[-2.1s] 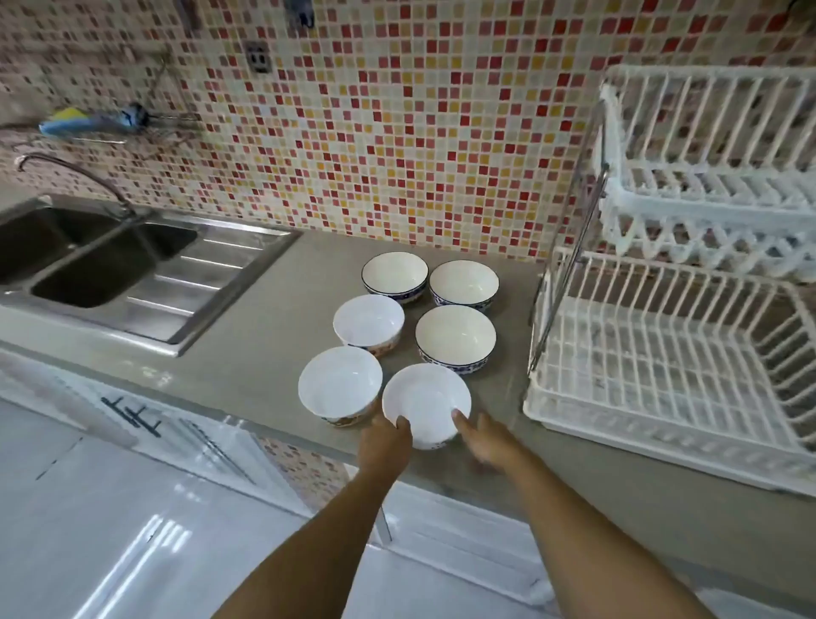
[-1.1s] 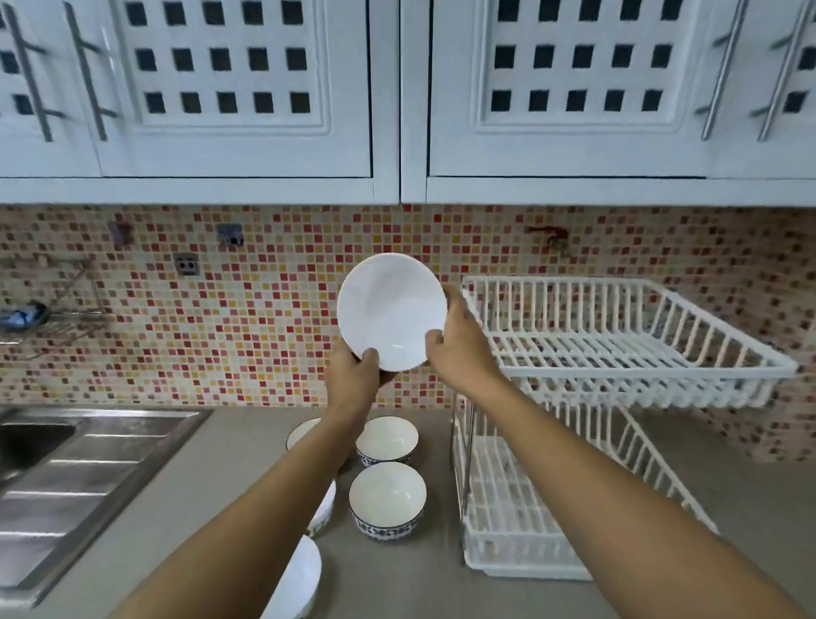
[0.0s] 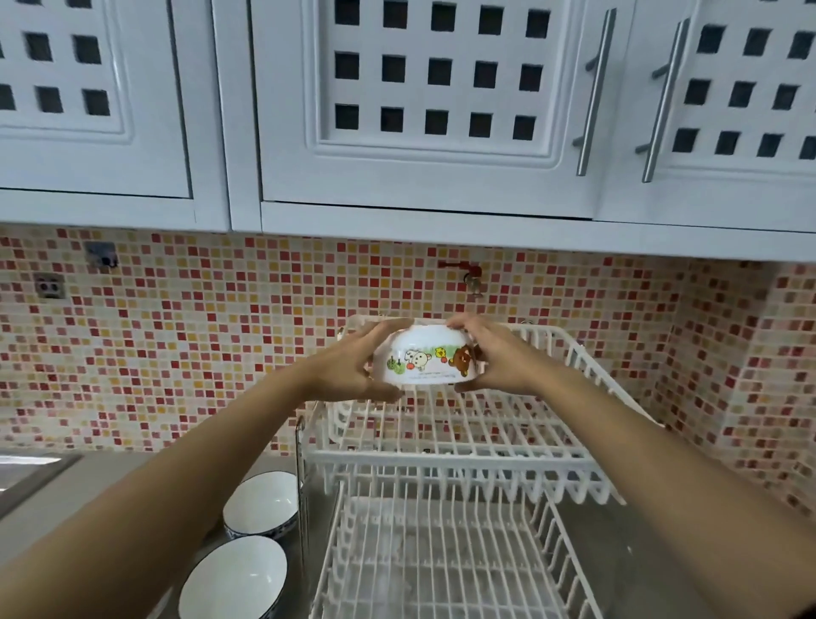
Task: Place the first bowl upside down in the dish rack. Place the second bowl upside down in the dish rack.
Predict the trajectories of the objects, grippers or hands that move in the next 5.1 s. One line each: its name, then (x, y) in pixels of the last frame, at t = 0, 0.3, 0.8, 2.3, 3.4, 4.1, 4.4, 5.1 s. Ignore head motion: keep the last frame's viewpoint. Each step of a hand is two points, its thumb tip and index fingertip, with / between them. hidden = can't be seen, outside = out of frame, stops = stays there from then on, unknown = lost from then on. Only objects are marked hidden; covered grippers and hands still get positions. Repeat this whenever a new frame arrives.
white bowl with colorful cartoon print: (427, 355) (424, 374) (423, 390) hidden (410, 402) stops
white bowl with colorful cartoon print: hidden hidden hidden outside (139, 350) (407, 309) (418, 329) (418, 381)
left hand: (402, 394)/(413, 322) (397, 412)/(407, 346) (389, 425)/(405, 369) outside (110, 350)/(99, 318) (401, 321)/(390, 274) (405, 355)/(398, 307) (404, 404)/(402, 359)
right hand: (454, 392)/(442, 323) (443, 412)/(431, 340) (443, 418)/(431, 367) outside (213, 363)/(225, 318) (439, 332)/(435, 270) (445, 353)/(462, 307) (448, 402)/(450, 350)

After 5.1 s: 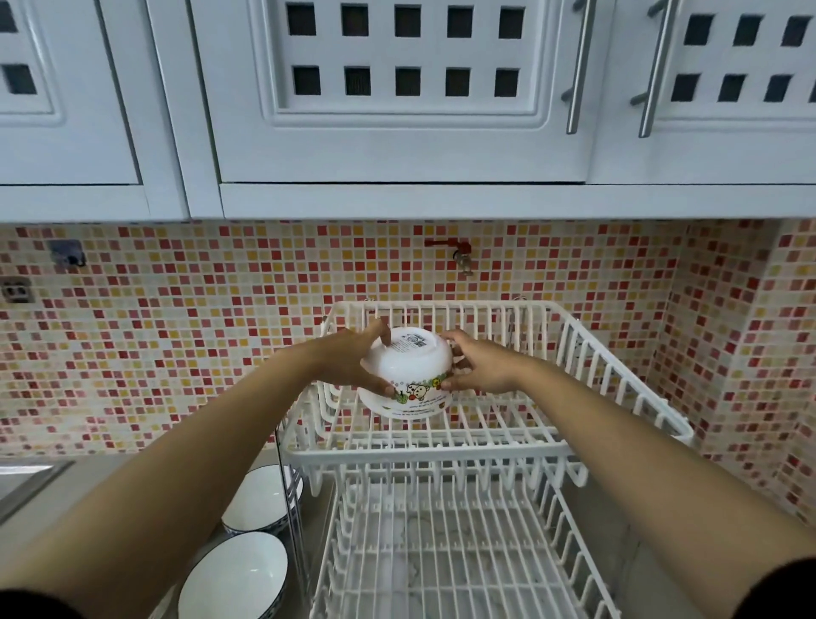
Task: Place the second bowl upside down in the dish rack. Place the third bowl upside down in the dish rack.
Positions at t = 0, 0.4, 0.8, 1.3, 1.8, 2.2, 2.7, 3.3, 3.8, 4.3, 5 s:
white bowl with brown cartoon print: (122, 600) (122, 600) (122, 600) (123, 596) (105, 587) (29, 457) (175, 301) (390, 321) (419, 375) (412, 381) (402, 379)
left hand: (393, 394)/(390, 345) (299, 317)/(291, 288) (86, 428)/(81, 417) (65, 593)/(40, 605) outside outside (144, 325)/(173, 328) (385, 348)/(383, 283) (407, 429)/(405, 344) (394, 439)/(404, 344) (353, 370)/(360, 298)
right hand: (440, 388)/(440, 332) (346, 334)/(343, 280) (126, 443)/(152, 399) (149, 556)/(180, 539) (147, 548)/(156, 545) (26, 436)/(77, 392) (164, 339)/(219, 272) (414, 374)/(401, 282) (442, 433)/(451, 328) (440, 437)/(443, 338) (428, 383)/(440, 303)

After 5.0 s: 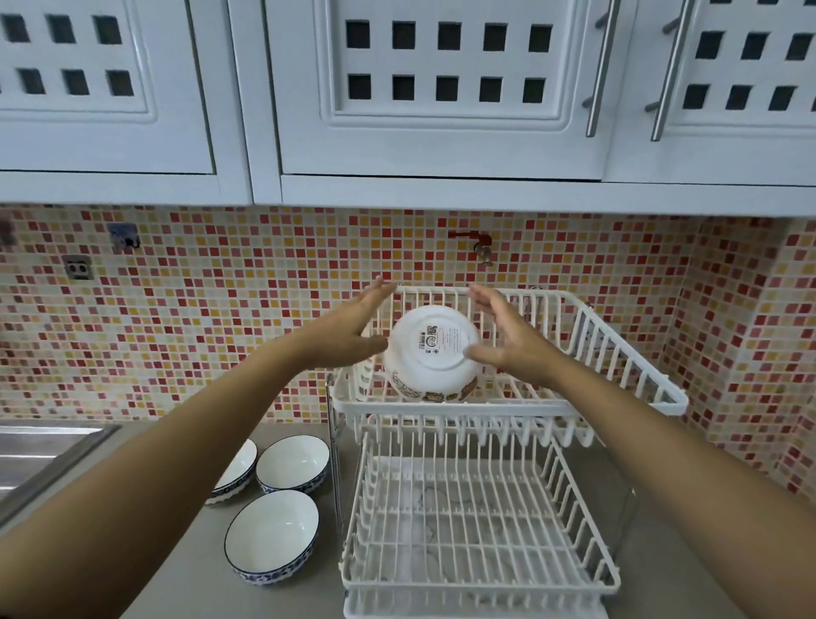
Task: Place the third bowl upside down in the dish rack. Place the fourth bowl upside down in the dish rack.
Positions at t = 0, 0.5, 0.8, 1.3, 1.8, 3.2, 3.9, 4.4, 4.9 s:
blue floral ceramic bowl: (272, 535) (272, 535) (272, 535) (272, 532) (262, 535) (481, 257) (571, 319) (550, 351) (544, 356)
left hand: (392, 338)/(398, 277) (215, 334)/(214, 308) (186, 453)/(182, 434) (235, 532)/(215, 522) (211, 558)/(217, 548) (445, 259)/(459, 203) (580, 353)/(550, 298) (557, 391)/(534, 332) (549, 387)/(524, 326)
right hand: (456, 350)/(468, 284) (239, 363)/(257, 312) (243, 471)/(278, 433) (285, 528)/(322, 523) (293, 551)/(293, 524) (533, 284)/(530, 213) (601, 363)/(568, 278) (578, 382)/(545, 311) (572, 386)/(541, 311)

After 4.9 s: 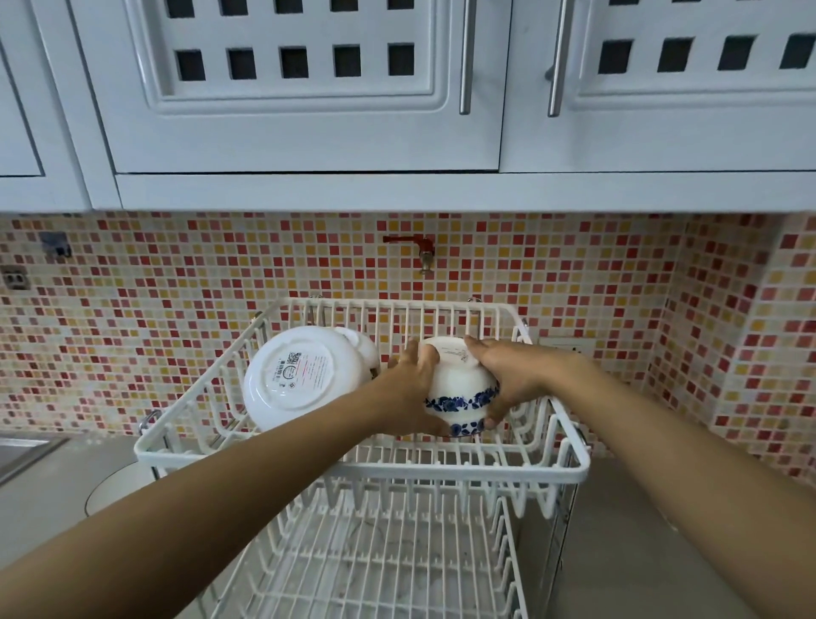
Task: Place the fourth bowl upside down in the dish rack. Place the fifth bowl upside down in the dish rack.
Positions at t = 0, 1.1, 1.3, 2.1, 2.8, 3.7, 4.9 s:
blue floral ceramic bowl: (455, 385) (438, 398) stops
blue floral ceramic bowl: (117, 490) (117, 490) (117, 490) (117, 490) (193, 484) outside (404, 293)
left hand: (450, 427)/(434, 349) (216, 281)/(212, 273) (83, 303)/(88, 307) (104, 466)/(104, 475) (181, 510)/(182, 537) outside/(14, 304) (404, 319)/(392, 258)
right hand: (483, 425)/(462, 330) (254, 281)/(290, 258) (91, 296)/(140, 271) (186, 452)/(224, 439) (221, 528)/(235, 520) (111, 345)/(136, 317) (467, 354)/(465, 238)

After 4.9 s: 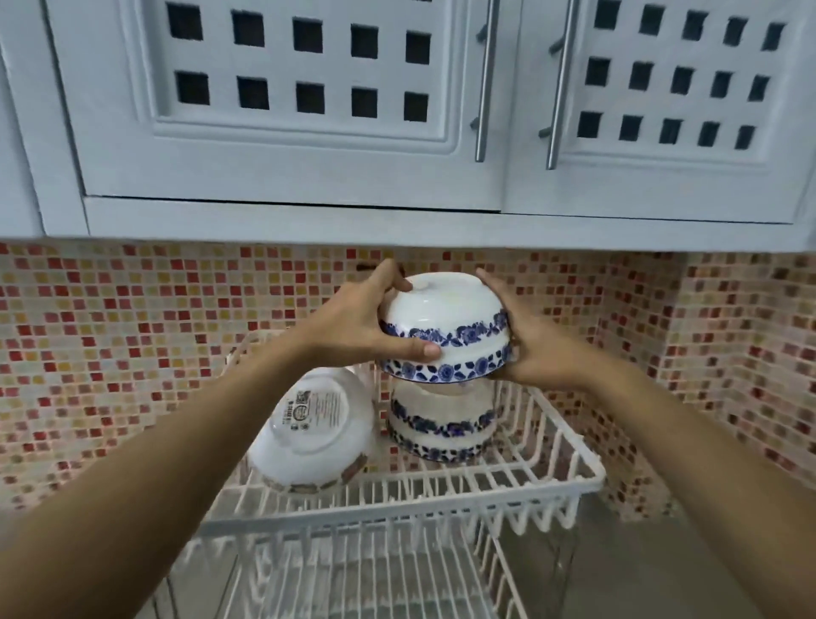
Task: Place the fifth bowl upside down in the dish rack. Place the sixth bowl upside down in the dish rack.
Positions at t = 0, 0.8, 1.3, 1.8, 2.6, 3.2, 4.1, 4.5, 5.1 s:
blue floral ceramic bowl: (445, 327) (443, 386) (444, 392) (437, 403) stops
ceramic bowl with blue patterned bands: (50, 583) (50, 583) (50, 583) (50, 583) (50, 583) (51, 582) outside outside (248, 273)
left hand: (439, 350)/(413, 291) (460, 416)/(442, 342) (463, 421)/(436, 357) (396, 326)/(383, 295) outside outside outside outside (93, 288)/(175, 221)
right hand: (481, 380)/(473, 271) (481, 424)/(462, 337) (482, 436)/(455, 352) (412, 368)/(409, 305) outside/(21, 428) (70, 575)/(120, 575) (34, 497)/(50, 455) (29, 390)/(29, 343) (310, 304)/(307, 223)

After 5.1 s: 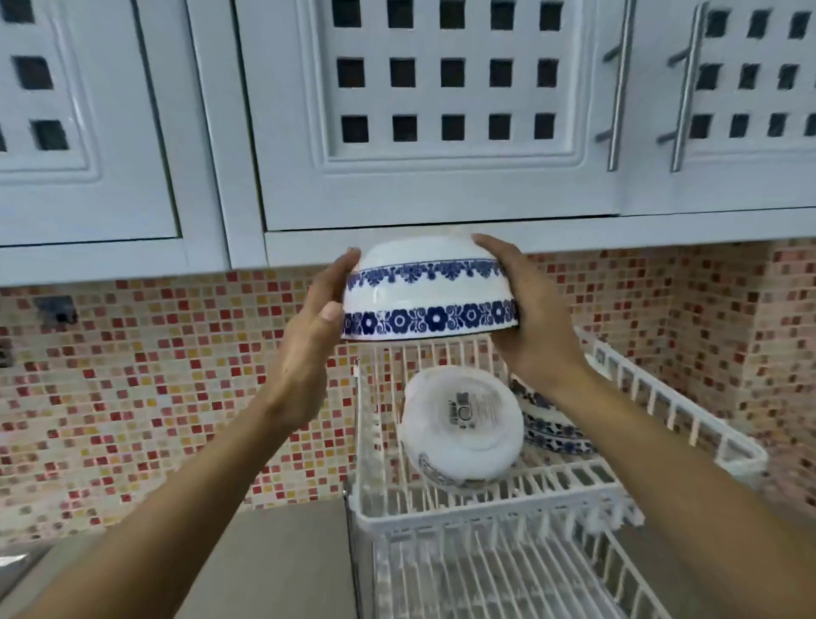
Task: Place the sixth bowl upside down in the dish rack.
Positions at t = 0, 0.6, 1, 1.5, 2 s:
ceramic bowl with blue patterned bands: (427, 288) (671, 352) (670, 388) (655, 403) (645, 404)
left hand: (376, 310)/(382, 248) (661, 407)/(594, 317) (653, 447)/(609, 360) (631, 466)/(601, 350) (559, 417)/(531, 330)
right hand: (479, 313)/(479, 240) (645, 391)/(639, 283) (675, 449)/(627, 326) (658, 467)/(613, 338) (654, 469)/(611, 334)

